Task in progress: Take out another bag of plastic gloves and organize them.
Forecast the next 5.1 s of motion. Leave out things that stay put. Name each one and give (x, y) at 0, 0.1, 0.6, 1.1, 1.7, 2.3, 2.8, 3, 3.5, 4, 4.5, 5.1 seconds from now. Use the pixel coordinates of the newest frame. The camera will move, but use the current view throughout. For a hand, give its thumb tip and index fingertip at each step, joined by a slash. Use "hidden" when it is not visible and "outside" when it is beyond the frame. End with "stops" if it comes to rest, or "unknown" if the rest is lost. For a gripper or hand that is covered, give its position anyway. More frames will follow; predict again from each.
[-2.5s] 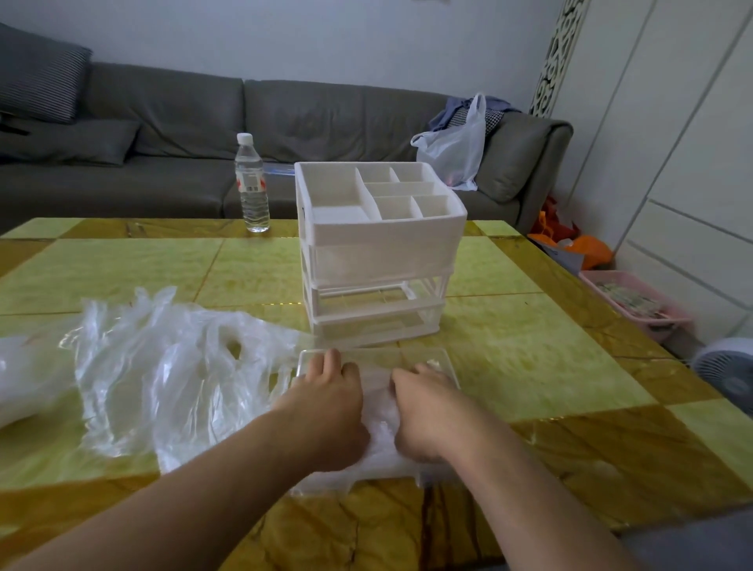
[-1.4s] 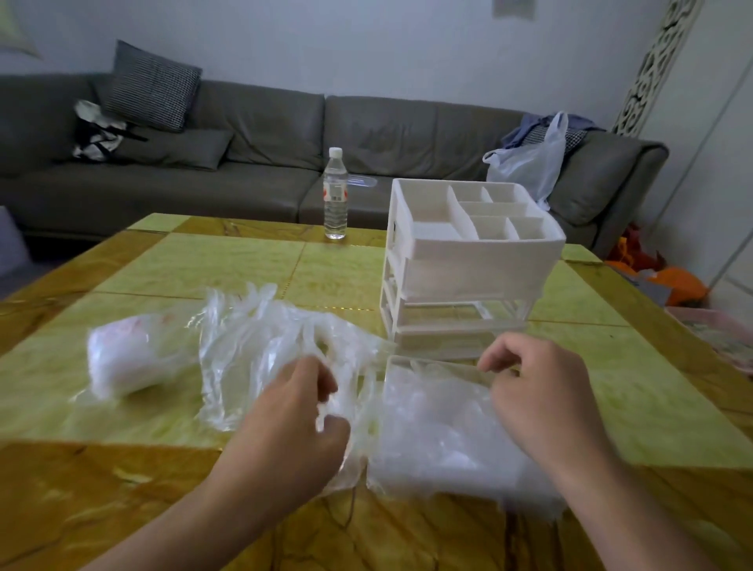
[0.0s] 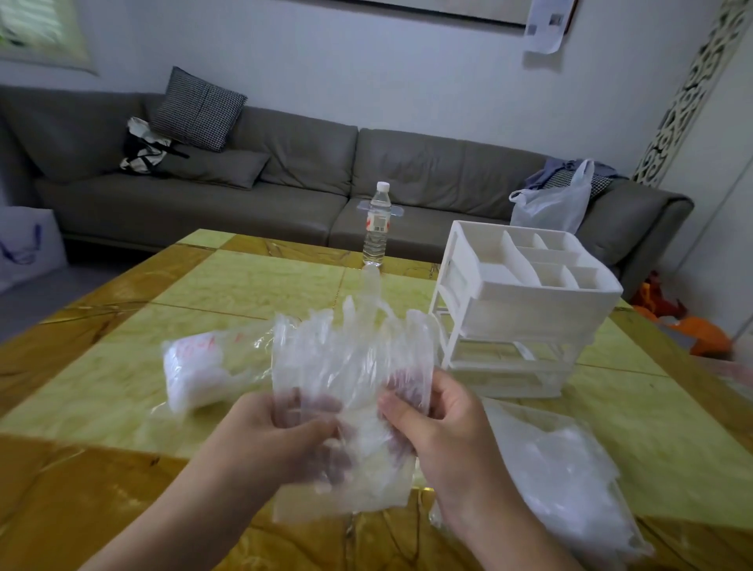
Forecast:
bunch of clear plastic gloves: (351, 400) (355, 394) (352, 428) (351, 424) (363, 405) (363, 402) (353, 398) (322, 388) (242, 337) (250, 345) (348, 355) (316, 383)
left hand: (338, 425)/(340, 417) (331, 430)/(336, 411) (320, 399)/(332, 404) (317, 394)/(329, 400) (340, 430)/(340, 444) (308, 393)/(322, 427) (311, 396)/(313, 401) (292, 407)/(300, 410) (223, 338)/(235, 344) (226, 339)/(240, 352) (270, 369)/(281, 374) (343, 406)/(351, 438)
right hand: (383, 396)/(388, 396) (388, 394)/(396, 400) (410, 377)/(402, 413) (442, 357)/(402, 390) (414, 376)/(409, 388) (426, 374)/(426, 383) (409, 366)/(408, 371) (396, 351)/(399, 355) (358, 456)/(350, 447) (361, 422)/(365, 441) (492, 364)/(450, 326) (339, 446)/(337, 431)

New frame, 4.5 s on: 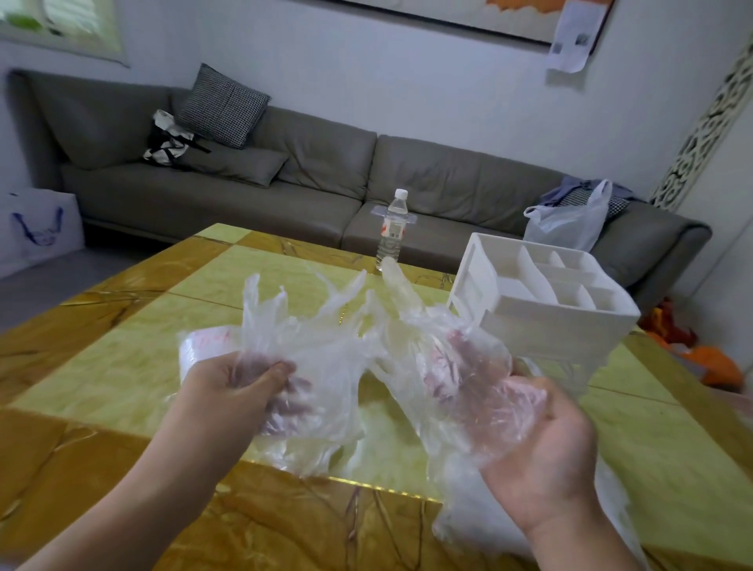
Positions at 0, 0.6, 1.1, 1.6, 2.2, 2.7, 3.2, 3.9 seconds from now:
bunch of clear plastic gloves: (365, 359) (333, 384) (331, 399) (370, 397) (367, 411) (369, 401) (374, 397) (384, 394)
left hand: (287, 367)/(297, 372) (357, 409)/(363, 441) (333, 387)/(352, 403) (337, 382)/(364, 399) (381, 450)/(379, 416) (361, 429)/(366, 393) (363, 435)/(366, 385) (373, 446)/(380, 385)
right hand: (511, 379)/(467, 338) (353, 449)/(351, 434) (344, 457)/(348, 414) (408, 394)/(406, 392) (426, 392)/(427, 420) (463, 375)/(494, 386) (453, 373)/(447, 406) (436, 381)/(428, 396)

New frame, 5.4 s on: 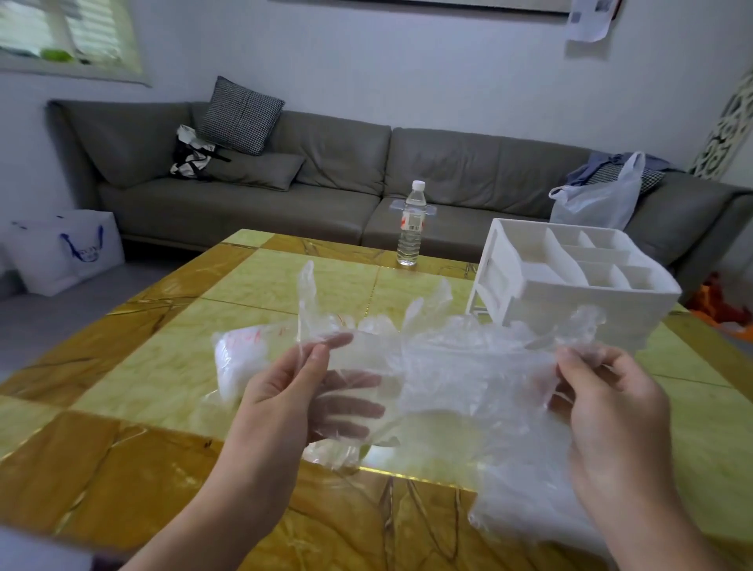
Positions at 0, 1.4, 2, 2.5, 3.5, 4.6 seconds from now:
bunch of clear plastic gloves: (453, 371) (413, 499) (433, 487) (401, 441) (360, 426) (348, 358)
left hand: (318, 347)/(349, 337) (410, 423)/(424, 452) (408, 454)/(431, 453) (374, 432)/(402, 443) (371, 431)/(385, 445) (324, 355)/(359, 345)
right hand: (565, 351)/(575, 363) (422, 381)/(428, 381) (441, 362)/(453, 365) (375, 457)/(399, 412) (386, 451)/(366, 412) (374, 440)/(360, 488)

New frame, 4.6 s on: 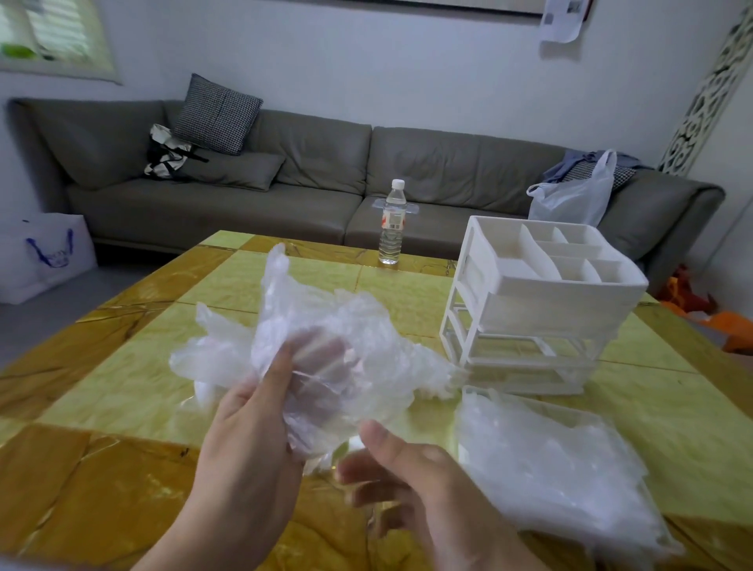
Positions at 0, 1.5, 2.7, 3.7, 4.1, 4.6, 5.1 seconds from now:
bunch of clear plastic gloves: (324, 359) (374, 416) (374, 414) (345, 401) (343, 378) (389, 383) (522, 391)
left hand: (299, 356)/(334, 346) (358, 394)/(377, 396) (371, 398)/(382, 408) (368, 412)/(372, 388) (361, 399)/(372, 420) (359, 401)/(367, 369) (513, 446)/(470, 386)
right hand: (348, 441)/(337, 489) (410, 408)/(399, 415) (448, 381)/(419, 412) (434, 393)/(432, 418) (387, 413)/(372, 426) (456, 397)/(449, 405) (589, 398)/(596, 412)

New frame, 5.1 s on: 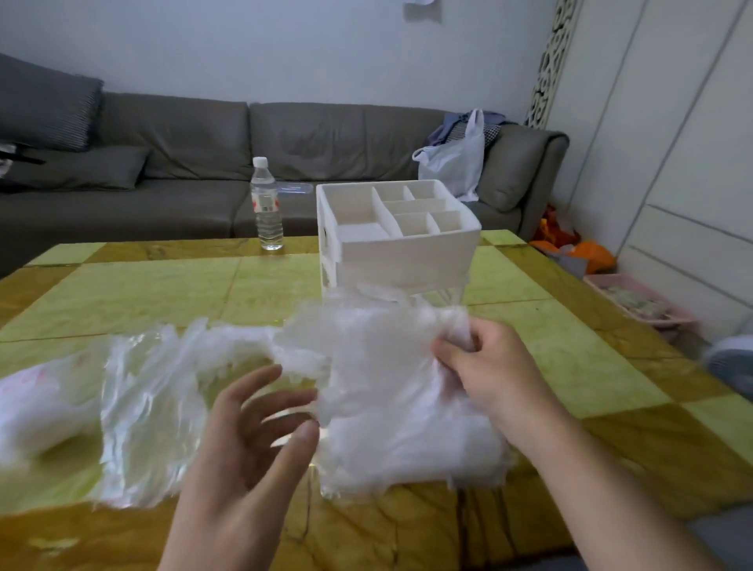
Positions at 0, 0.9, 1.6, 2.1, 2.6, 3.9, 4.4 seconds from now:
bunch of clear plastic gloves: (376, 353) (444, 410) (422, 412) (419, 414) (419, 416) (420, 419) (415, 424)
left hand: (324, 418)/(284, 366) (436, 433)/(416, 373) (438, 441)/(409, 376) (403, 403)/(395, 375) (395, 422)/(371, 367) (397, 405)/(382, 379) (386, 379)/(379, 359)
right hand: (436, 345)/(442, 357) (470, 381)/(475, 386) (432, 441)/(432, 383) (435, 449)/(430, 382) (444, 446)/(432, 381) (441, 447)/(403, 368) (447, 397)/(423, 381)

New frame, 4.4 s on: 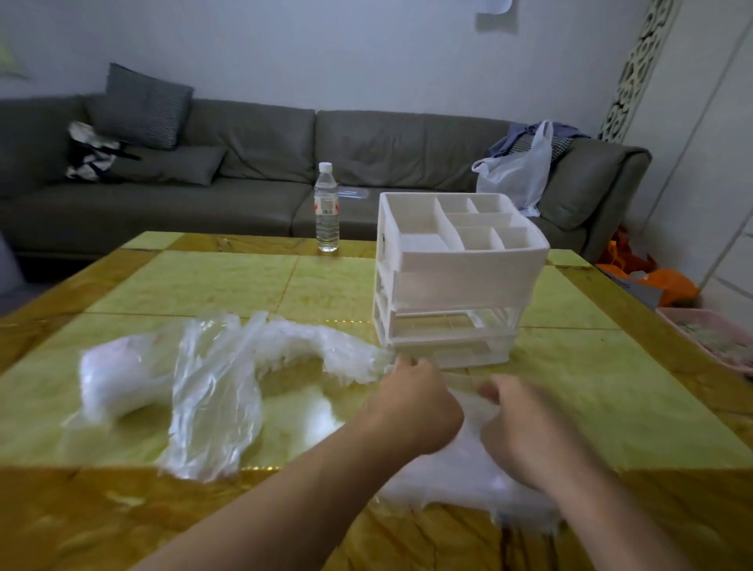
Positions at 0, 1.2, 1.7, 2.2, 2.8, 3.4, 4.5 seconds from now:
bunch of clear plastic gloves: (224, 383) (291, 410) (283, 426) (266, 412) (272, 452) (271, 444) (263, 450)
left hand: (436, 394)/(429, 372) (291, 362)/(261, 404) (221, 377)/(234, 387) (195, 374)/(181, 400) (271, 404)/(281, 402) (217, 370)/(226, 370) (205, 354)/(230, 391)
right hand: (499, 423)/(473, 402) (292, 377)/(317, 327) (309, 377)/(312, 365) (299, 363)/(331, 349) (225, 431)/(240, 397) (284, 376)/(283, 384) (307, 399)/(301, 407)

